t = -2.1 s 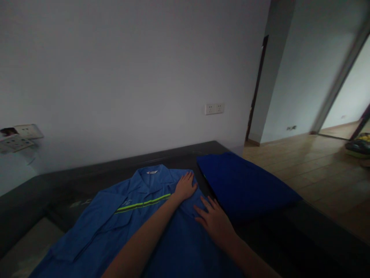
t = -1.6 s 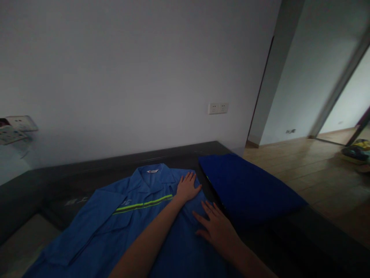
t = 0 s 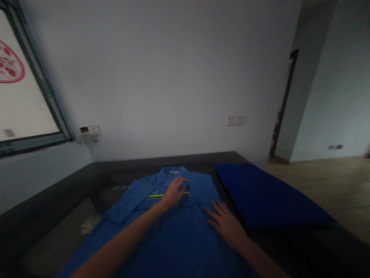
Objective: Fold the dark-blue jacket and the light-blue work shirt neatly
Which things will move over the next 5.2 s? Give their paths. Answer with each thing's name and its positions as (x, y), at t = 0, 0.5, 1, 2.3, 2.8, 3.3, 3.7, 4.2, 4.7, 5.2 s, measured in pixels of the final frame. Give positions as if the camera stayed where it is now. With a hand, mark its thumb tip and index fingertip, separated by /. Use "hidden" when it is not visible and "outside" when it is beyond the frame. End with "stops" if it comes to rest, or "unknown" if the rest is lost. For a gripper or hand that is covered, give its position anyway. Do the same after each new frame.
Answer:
light-blue work shirt with reflective stripe: (165, 222) (165, 222) (165, 222) (165, 222) (165, 222) (171, 230) (176, 232) (184, 234) (188, 243) (205, 251)
left hand: (183, 188)/(189, 183) (124, 217)/(131, 208) (119, 231)/(122, 217) unknown
right hand: (207, 221)/(205, 209) (205, 199)/(206, 190) (205, 201)/(205, 192) (203, 201)/(201, 197) (145, 204)/(145, 205) (110, 198)/(126, 193) (114, 204)/(120, 198) (126, 198)/(131, 193) (163, 185)/(161, 177) (205, 184)/(201, 172)

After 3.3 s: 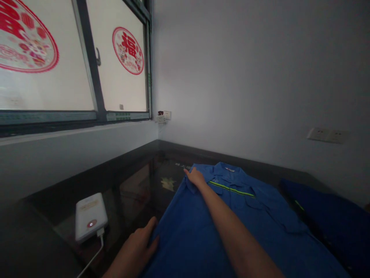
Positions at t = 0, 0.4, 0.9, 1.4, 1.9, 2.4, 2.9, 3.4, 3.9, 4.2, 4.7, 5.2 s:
light-blue work shirt with reflective stripe: (223, 220) (228, 224) (231, 230) (248, 243) (267, 263) (262, 275) outside outside outside outside outside outside
left hand: (156, 238)/(161, 224) (159, 253)/(163, 234) unknown
right hand: (185, 171)/(193, 171) (185, 176)/(188, 173) (195, 176)/(196, 173) (230, 177)/(227, 170) (282, 195)/(274, 180) (293, 216)/(295, 203) (304, 212)/(296, 200) (321, 232)/(319, 221) outside unknown

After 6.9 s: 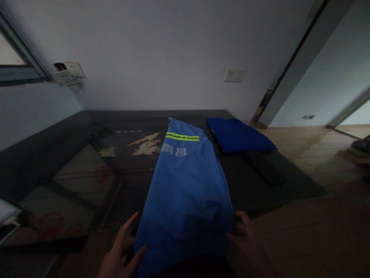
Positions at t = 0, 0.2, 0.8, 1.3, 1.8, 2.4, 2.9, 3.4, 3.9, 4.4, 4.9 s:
light-blue work shirt with reflective stripe: (187, 192) (186, 189) (185, 182) (187, 182) (189, 180) (182, 184) (180, 172) (178, 164) stops
left hand: (145, 239)/(138, 213) (135, 248)/(137, 219) (228, 229)/(232, 201) (228, 231)/(242, 204) (175, 187)/(181, 173) (168, 190)/(171, 175) (157, 137)/(157, 131) (165, 134)/(164, 129) stops
right hand: (227, 229)/(230, 218) (237, 205)/(240, 207) (206, 142)/(209, 143) (208, 144)/(208, 143) (203, 142)/(205, 140) (191, 143)/(190, 139) (187, 128)/(189, 129) (188, 129)/(188, 131) (160, 119)/(160, 121) (159, 121)/(161, 121) (160, 124)/(161, 122)

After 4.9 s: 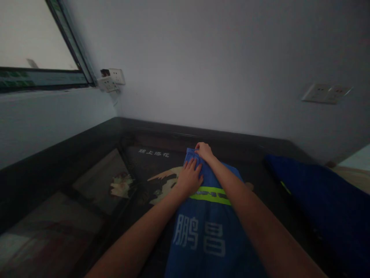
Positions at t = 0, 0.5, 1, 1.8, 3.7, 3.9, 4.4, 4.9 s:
light-blue work shirt with reflective stripe: (215, 239) (215, 241) (214, 240) (220, 251) (218, 276) (215, 264) (212, 234) (216, 237)
left hand: (203, 176)/(201, 164) (203, 176)/(199, 163) (203, 176)/(201, 164) (204, 177)/(206, 168) (188, 181)/(187, 167) (189, 177)/(189, 164) (191, 163)/(191, 156) (193, 162)/(193, 155)
right hand: (195, 152)/(196, 150) (194, 154)/(199, 152) (200, 148)/(203, 150) (243, 185)/(245, 185) (245, 203)/(239, 184) (242, 196)/(236, 186) (236, 176)/(231, 170) (242, 180)/(240, 169)

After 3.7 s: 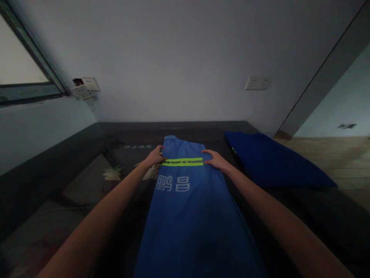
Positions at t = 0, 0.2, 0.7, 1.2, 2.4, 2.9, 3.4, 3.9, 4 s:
light-blue work shirt with reflective stripe: (191, 210) (190, 205) (189, 192) (190, 191) (190, 204) (189, 204) (194, 204) stops
left hand: (166, 158)/(165, 149) (167, 156)/(166, 147) (168, 147)/(168, 142) (169, 146)/(169, 140) (206, 185)/(210, 170) (221, 194)/(225, 182) (234, 206)/(239, 204) (243, 207)/(240, 206) (244, 207)/(243, 204)
right hand: (205, 163)/(201, 152) (204, 160)/(200, 155) (202, 149)/(199, 146) (204, 150)/(202, 143) (222, 182)/(222, 179) (231, 197)/(226, 187) (245, 235)/(239, 214) (254, 246)/(245, 229) (259, 244)/(248, 230)

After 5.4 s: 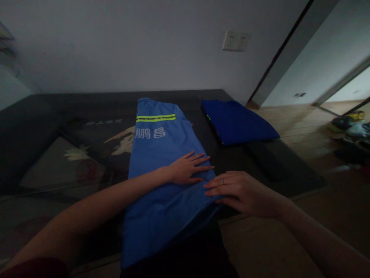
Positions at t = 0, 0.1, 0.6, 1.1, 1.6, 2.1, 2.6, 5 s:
right hand: (217, 202)/(204, 198) (218, 203)/(206, 200) (227, 216)/(205, 217) (219, 211)/(206, 212) (223, 209)/(211, 205) (225, 206)/(213, 206) (216, 205)/(200, 208) (229, 195)/(224, 197)

